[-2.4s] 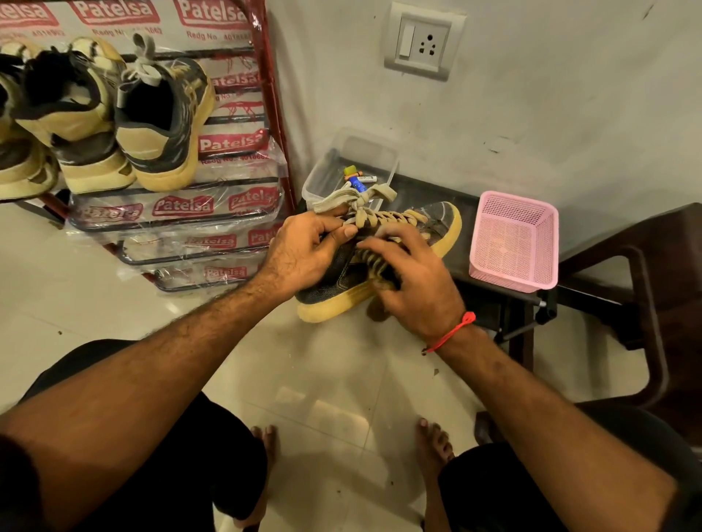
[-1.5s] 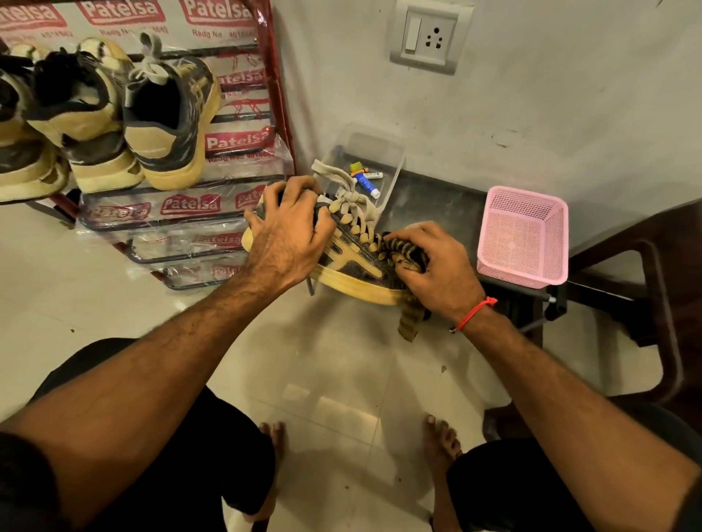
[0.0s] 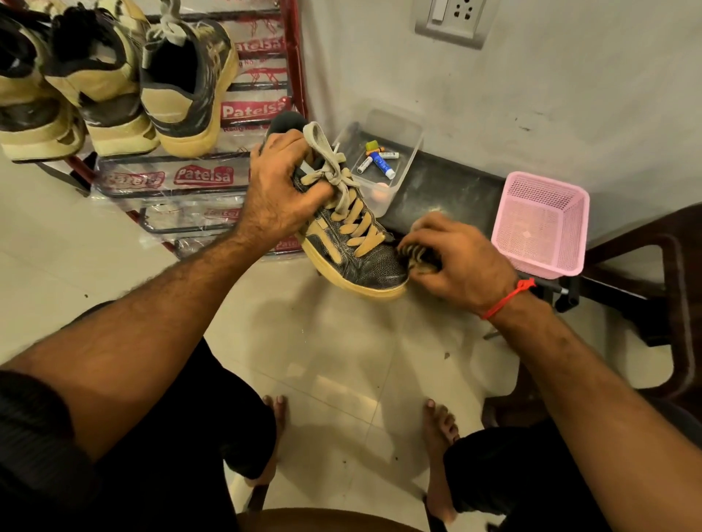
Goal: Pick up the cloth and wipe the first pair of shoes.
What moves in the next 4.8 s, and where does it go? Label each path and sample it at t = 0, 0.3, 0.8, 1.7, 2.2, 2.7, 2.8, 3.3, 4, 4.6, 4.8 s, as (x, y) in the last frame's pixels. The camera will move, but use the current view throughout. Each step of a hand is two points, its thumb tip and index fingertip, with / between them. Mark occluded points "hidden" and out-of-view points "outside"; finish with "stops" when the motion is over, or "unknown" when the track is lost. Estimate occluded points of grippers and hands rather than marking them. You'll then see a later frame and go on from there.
grey sneaker with yellow sole: (338, 219) (338, 214) (331, 215) (344, 232) (346, 230) (343, 225) (342, 216) (341, 192) (348, 186) (350, 172) (342, 170)
brown striped cloth: (422, 259) (432, 258) (413, 276) (392, 280) (392, 279) (400, 272) (411, 258) (399, 238) (439, 207) (419, 235) (405, 253)
left hand: (330, 179)/(326, 162) (323, 170)/(317, 157) (322, 165)/(315, 152) (343, 183)/(341, 176) (344, 179)/(339, 170) (338, 168)/(330, 164) (336, 161)/(327, 158) (323, 136)/(311, 135) (325, 131)/(312, 132) (322, 139)/(318, 89) (322, 132)/(315, 102)
right hand: (402, 277)/(388, 257) (413, 276)/(401, 259) (397, 283)/(383, 259) (380, 289)/(364, 260) (383, 286)/(368, 257) (392, 274)/(377, 245) (398, 260)/(386, 230) (403, 240)/(400, 206) (428, 219)/(432, 176) (404, 245)/(395, 212) (389, 258)/(378, 224)

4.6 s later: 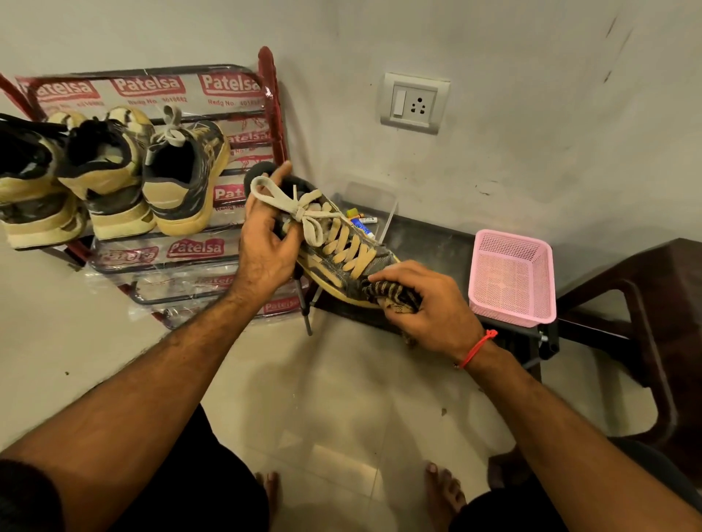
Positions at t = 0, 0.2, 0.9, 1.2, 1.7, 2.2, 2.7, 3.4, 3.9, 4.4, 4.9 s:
grey sneaker with yellow sole: (329, 243) (322, 241) (333, 292) (340, 302) (331, 300) (333, 304) (333, 308) (336, 312) (332, 300) (336, 303) (332, 299)
brown striped cloth: (395, 297) (384, 314) (360, 326) (386, 294) (348, 329) (370, 311) (349, 342) (368, 324) (377, 303) (383, 309) (410, 276)
left hand: (303, 217)/(297, 178) (303, 211)/(296, 187) (331, 218)/(326, 224) (344, 226)/(340, 229) (341, 226)/(335, 230) (341, 226)/(338, 233) (345, 233)/(349, 236) (341, 229)/(353, 242) (328, 219)/(336, 230) (332, 221)/(338, 228) (325, 218)/(330, 226)
right hand: (382, 307)/(372, 277) (370, 319)/(357, 289) (347, 316)/(335, 287) (374, 288)/(368, 258) (340, 346)/(330, 313) (350, 319)/(344, 289) (353, 323)/(346, 293) (359, 319)/(350, 289) (355, 322)/(348, 292) (371, 313)/(361, 285) (395, 288)/(390, 265)

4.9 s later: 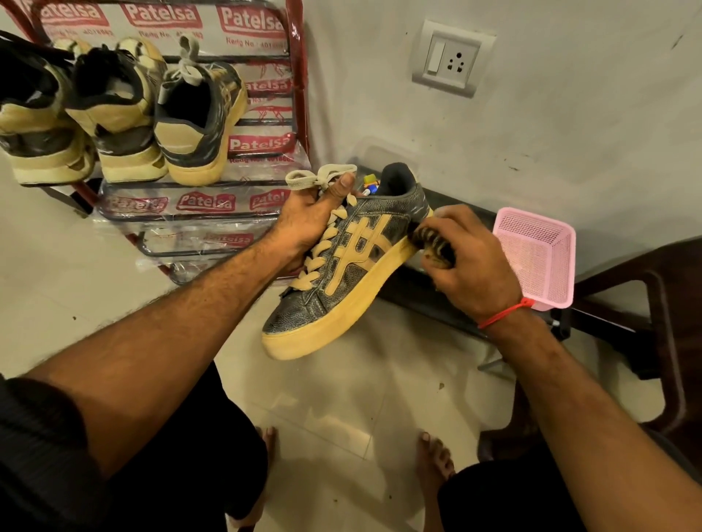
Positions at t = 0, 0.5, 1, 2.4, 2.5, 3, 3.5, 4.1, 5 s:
grey sneaker with yellow sole: (349, 263) (353, 280) (349, 271) (364, 269) (373, 257) (368, 268) (367, 257) (366, 265) (368, 265)
brown striped cloth: (434, 246) (417, 257) (354, 313) (438, 277) (441, 272) (422, 276) (440, 252) (425, 246) (390, 268)
left hand: (349, 177)/(353, 186) (375, 196)/(377, 208) (372, 196)/(366, 204) (389, 230)/(367, 188) (390, 260)/(369, 202) (404, 264)/(398, 235) (379, 215)/(368, 225) (383, 216)/(381, 235) (385, 220)/(375, 237)
right hand: (417, 257)/(414, 232) (403, 260)/(400, 233) (353, 322)/(340, 293) (411, 267)/(417, 244) (415, 262)/(422, 240) (402, 267)/(407, 244) (436, 236)/(439, 187) (424, 241)/(423, 210) (397, 277)/(390, 247)

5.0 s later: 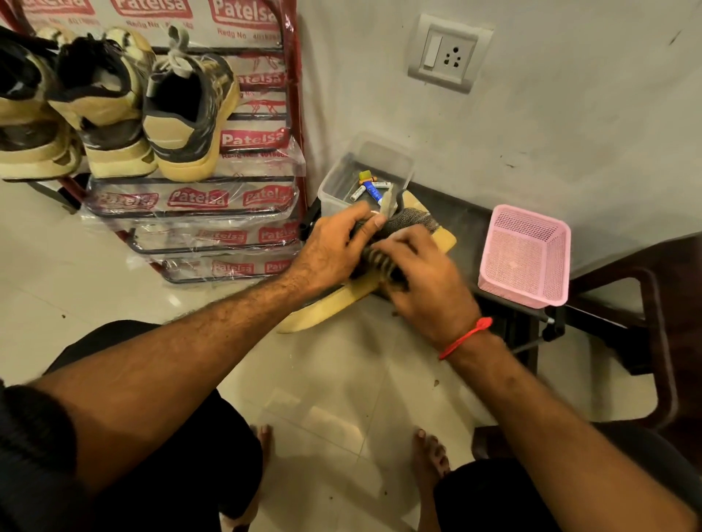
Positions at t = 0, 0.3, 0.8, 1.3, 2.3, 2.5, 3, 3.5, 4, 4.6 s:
grey sneaker with yellow sole: (364, 263) (360, 255) (373, 273) (392, 264) (374, 264) (367, 276) (366, 276) (372, 258) (372, 254) (379, 256)
brown striped cloth: (386, 267) (440, 242) (489, 289) (452, 283) (431, 269) (404, 277) (403, 277) (401, 284) (421, 268) (436, 273)
left hand: (381, 218)/(371, 235) (384, 221)/(374, 233) (381, 250)/(374, 254) (384, 238)/(383, 244) (386, 223)/(380, 248) (389, 227)/(387, 247) (388, 233)/(375, 260) (377, 223)/(367, 246) (375, 218)/(365, 241) (375, 213)/(382, 227)
right hand: (393, 276)/(387, 245) (436, 241)/(435, 212) (468, 262)/(456, 244) (431, 249)/(428, 232) (416, 247)/(416, 224) (397, 272)/(392, 243) (397, 270)/(391, 246) (396, 282)/(389, 257) (399, 275)/(395, 251) (412, 252)/(426, 230)

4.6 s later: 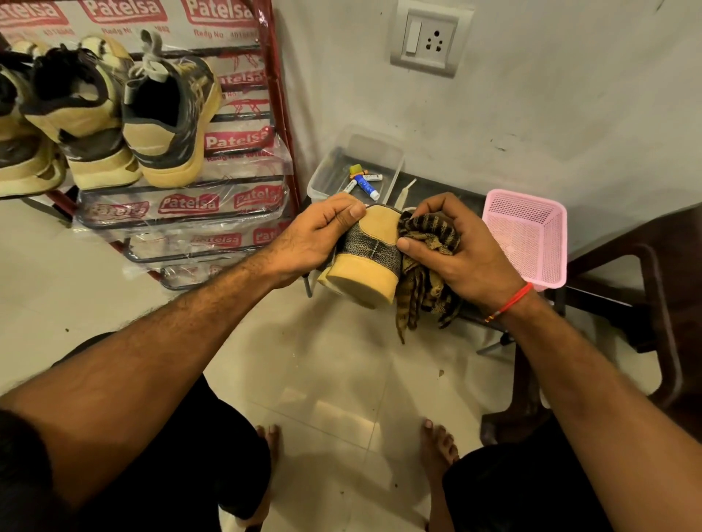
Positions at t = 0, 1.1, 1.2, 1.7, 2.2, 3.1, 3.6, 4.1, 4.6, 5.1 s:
grey sneaker with yellow sole: (367, 250) (360, 239) (360, 239) (368, 220) (363, 217) (369, 258) (384, 253) (376, 230) (371, 239) (377, 241)
brown striped cloth: (426, 263) (396, 249) (391, 255) (434, 233) (395, 252) (427, 286) (422, 288) (424, 245) (389, 243) (410, 237)
left hand: (361, 206)/(370, 221) (368, 190)/(353, 212) (362, 188)/(352, 208) (340, 176)/(342, 191) (337, 175)/(346, 187) (364, 209)/(373, 214) (392, 262)/(390, 225) (368, 213)/(341, 204) (364, 219)/(338, 223) (381, 226)/(356, 225)
right hand: (400, 244)/(413, 221) (380, 246)/(377, 221) (388, 241)/(383, 217) (428, 221)/(426, 200) (375, 250)/(372, 225) (394, 266)/(388, 245) (399, 247)/(399, 234) (422, 220)/(433, 166) (368, 250)/(385, 207) (411, 228)/(413, 198)

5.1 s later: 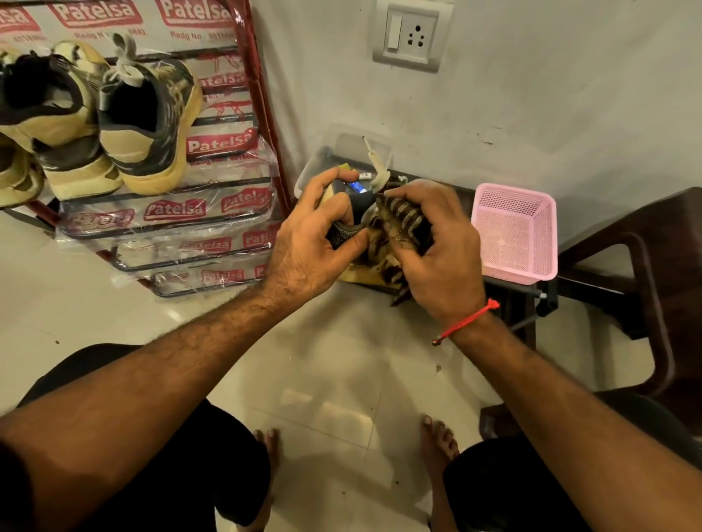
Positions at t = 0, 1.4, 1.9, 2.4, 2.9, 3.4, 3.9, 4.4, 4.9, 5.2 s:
grey sneaker with yellow sole: (364, 241) (361, 228) (359, 220) (361, 227) (370, 232) (368, 221) (382, 228) (375, 214) (372, 232) (381, 284)
brown striped cloth: (397, 236) (369, 235) (366, 231) (378, 222) (423, 219) (425, 219) (358, 238) (358, 245) (456, 214) (434, 259)
left hand: (367, 225)/(342, 225) (339, 201)/(316, 211) (333, 193)/(310, 207) (343, 200)/(319, 212) (346, 205)/(320, 212) (331, 190)/(308, 203) (334, 198)/(311, 212) (319, 184)/(300, 201) (329, 194)/(306, 201) (343, 227)/(321, 225)
right hand: (398, 227)/(399, 196) (364, 251)/(355, 245) (392, 249)/(374, 236) (374, 253)/(359, 240) (426, 233)/(413, 193) (413, 233)/(412, 204) (358, 261)/(348, 230) (353, 265)/(346, 241) (451, 236)/(437, 189) (430, 278)/(391, 214)

